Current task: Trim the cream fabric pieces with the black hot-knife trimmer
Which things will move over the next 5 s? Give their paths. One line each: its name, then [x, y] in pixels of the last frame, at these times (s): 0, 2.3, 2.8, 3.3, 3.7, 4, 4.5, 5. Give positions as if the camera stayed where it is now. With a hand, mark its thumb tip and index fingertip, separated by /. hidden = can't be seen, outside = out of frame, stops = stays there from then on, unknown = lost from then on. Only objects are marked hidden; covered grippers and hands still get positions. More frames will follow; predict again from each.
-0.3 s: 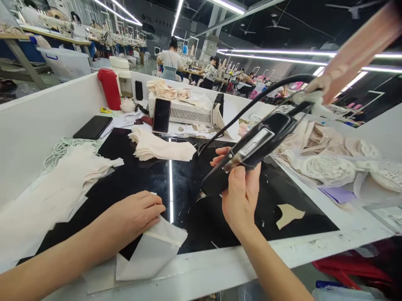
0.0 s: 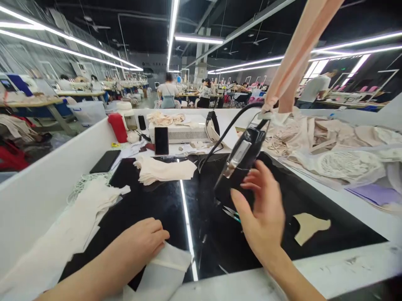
black hot-knife trimmer: [240, 164] [261, 167] stops
cream fabric piece: [160, 272] [166, 169] [164, 172] [160, 170] [166, 170] stops
cream fabric piece: hidden hidden hidden hidden [75, 231] [75, 231] [69, 234] [127, 213]
right hand: [234, 192]/[251, 170] [179, 162]/[182, 161] [179, 165]/[181, 163] [176, 174]/[171, 170] [170, 188]/[164, 186] [166, 200]/[160, 202] [163, 207]/[157, 211] [142, 203]/[138, 217]

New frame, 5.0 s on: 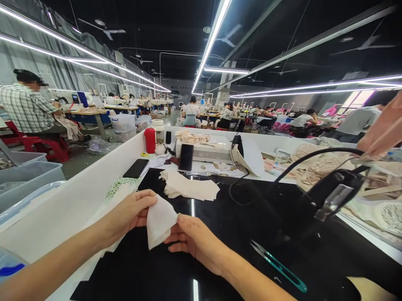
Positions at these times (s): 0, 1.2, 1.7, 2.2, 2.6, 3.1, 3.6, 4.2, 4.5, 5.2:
black hot-knife trimmer: [323, 203] [323, 203] [323, 203] [323, 203] [265, 198] [228, 190] [228, 188] [225, 189] stops
cream fabric piece: [160, 221] [171, 232] [166, 261] [159, 267] [164, 270] [160, 275] stops
left hand: [164, 197]/[157, 203] [170, 227]/[163, 232] [166, 254]/[166, 267] [193, 271]/[202, 272] [197, 272]/[215, 278] [207, 269]/[216, 271] [204, 265]/[213, 270] [202, 265]/[211, 274] [202, 266]/[209, 280] [202, 266]/[211, 276]
right hand: [175, 214]/[165, 228] [197, 213]/[195, 215] outside/[189, 287] unknown

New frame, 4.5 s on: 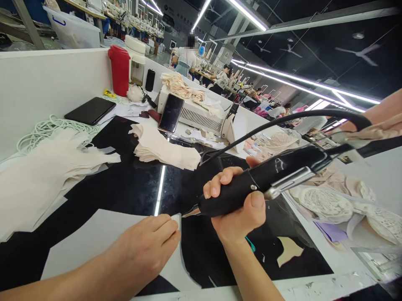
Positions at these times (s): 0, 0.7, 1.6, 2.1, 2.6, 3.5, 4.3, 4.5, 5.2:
black hot-knife trimmer: [263, 181] [258, 182] [259, 182] [270, 178] [261, 182] [256, 183] [278, 175] [302, 202] [278, 204]
cream fabric piece: [112, 242] [112, 241] [107, 240] [105, 239] [106, 240] [106, 239] [97, 238] [95, 226] [101, 227]
left hand: [167, 235]/[172, 245] [168, 235]/[175, 241] [160, 243]/[177, 237] [158, 242]/[177, 234] [163, 244]/[177, 236] [159, 244]/[175, 235] [157, 225]/[168, 218] [160, 226]/[169, 215] [176, 259]/[179, 239]
right hand: [253, 188]/[249, 165] [249, 188]/[244, 165] [245, 192]/[238, 168] [256, 186]/[246, 171] [242, 190]/[238, 170] [236, 195]/[235, 171] [248, 194]/[251, 171] [272, 222]/[268, 191] [258, 221]/[256, 194]

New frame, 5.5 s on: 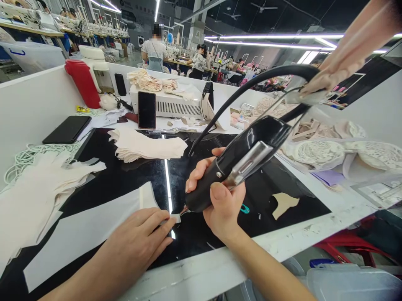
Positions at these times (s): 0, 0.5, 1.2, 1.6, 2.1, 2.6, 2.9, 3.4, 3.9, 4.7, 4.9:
black hot-knife trimmer: [239, 164] [245, 170] [250, 173] [225, 162] [228, 164] [234, 166] [232, 173] [239, 172] [245, 174] [234, 147] [234, 150]
cream fabric piece: [97, 227] [98, 228] [97, 229] [99, 230] [100, 231] [99, 231] [100, 231] [101, 232] [98, 230] [135, 216] [151, 239]
left hand: [171, 235]/[177, 223] [171, 234]/[177, 222] [163, 231]/[173, 229] [165, 232]/[173, 230] [165, 232]/[173, 231] [164, 231]/[173, 230] [165, 232]/[174, 230] [165, 232]/[173, 229] [164, 231]/[171, 228] [148, 229]/[159, 223] [155, 228]/[164, 226]
right hand: [209, 183]/[214, 163] [216, 189]/[219, 159] [222, 189]/[226, 163] [200, 175]/[207, 153] [202, 174]/[210, 155] [209, 175]/[217, 156] [209, 189]/[212, 161] [214, 187]/[218, 162] [220, 188]/[223, 164] [216, 151]/[221, 145] [213, 155]/[216, 147]

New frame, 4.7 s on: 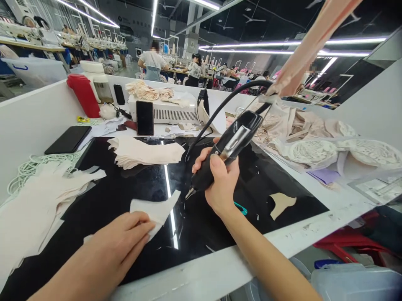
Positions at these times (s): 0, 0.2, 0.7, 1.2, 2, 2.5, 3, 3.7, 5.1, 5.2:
black hot-knife trimmer: [226, 150] [225, 153] [216, 156] [211, 159] [211, 158] [212, 155] [214, 161] [212, 164] [223, 164] [222, 162]
cream fabric piece: [135, 222] [151, 244] [142, 251] [142, 252] [137, 256] [137, 257] [138, 258] [138, 260] [136, 267] [134, 267]
left hand: [148, 234]/[159, 228] [155, 233]/[163, 231] [165, 225]/[179, 197] [163, 234]/[178, 197] [161, 238]/[170, 207] [161, 237]/[169, 210] [161, 237]/[174, 207] [160, 238]/[176, 206] [145, 245]/[153, 241] [139, 257]/[153, 250]
right hand: [209, 155]/[214, 149] [206, 159]/[210, 152] [196, 166]/[200, 161] [187, 170]/[196, 164] [189, 168]/[195, 163] [191, 167]/[195, 163] [190, 173]/[193, 165] [187, 178]/[191, 165] [198, 185]/[202, 173] [197, 180]/[202, 169]

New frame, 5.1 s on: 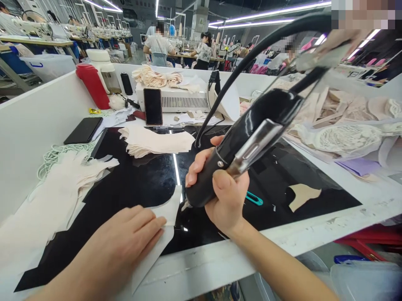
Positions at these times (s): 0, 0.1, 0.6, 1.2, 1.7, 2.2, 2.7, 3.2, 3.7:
black hot-knife trimmer: [242, 147] [240, 146] [238, 149] [234, 157] [243, 158] [211, 135] [188, 131] [192, 133] [194, 139]
cream fabric piece: [151, 247] [150, 247] [140, 234] [144, 236] [144, 239] stops
left hand: [159, 229]/[165, 225] [153, 238]/[166, 233] [139, 223]/[158, 226] [158, 197]/[167, 196] [149, 207]/[163, 202] [149, 210]/[165, 205] stops
right hand: [212, 171]/[217, 158] [212, 166]/[216, 155] [209, 165]/[213, 150] [209, 178]/[212, 151] [213, 183]/[216, 154] [185, 152]/[195, 136] [164, 148]/[177, 133] [164, 149]/[177, 134] [171, 155]/[182, 138]

